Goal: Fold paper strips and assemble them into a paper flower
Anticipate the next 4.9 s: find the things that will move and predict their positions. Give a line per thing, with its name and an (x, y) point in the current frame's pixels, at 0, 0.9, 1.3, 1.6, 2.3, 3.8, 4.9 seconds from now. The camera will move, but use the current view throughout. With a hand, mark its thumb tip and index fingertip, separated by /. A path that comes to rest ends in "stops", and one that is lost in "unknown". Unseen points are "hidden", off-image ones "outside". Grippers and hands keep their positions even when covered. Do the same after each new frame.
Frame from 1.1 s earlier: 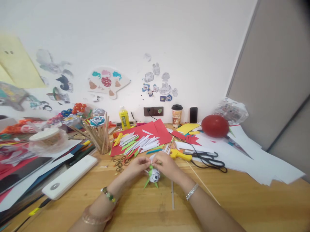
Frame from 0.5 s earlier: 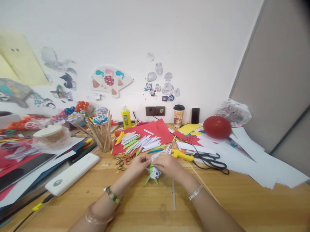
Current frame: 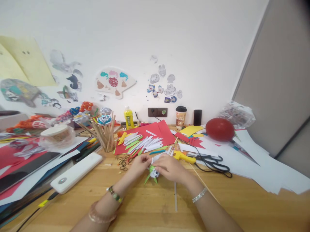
green and white paper flower: (153, 172) (153, 172) (154, 172) (153, 170) (153, 170) (151, 165) (150, 166)
left hand: (154, 160)/(152, 163) (154, 159)/(153, 162) (154, 158)/(153, 163) (153, 158)/(152, 162) (153, 158)/(152, 161) (150, 154)/(150, 157) (149, 154)/(149, 158)
right hand: (155, 168)/(152, 171) (155, 167)/(151, 165) (154, 167)/(152, 166) (153, 170)/(151, 166) (151, 168)/(149, 166) (151, 167)/(149, 160) (150, 171)/(147, 164)

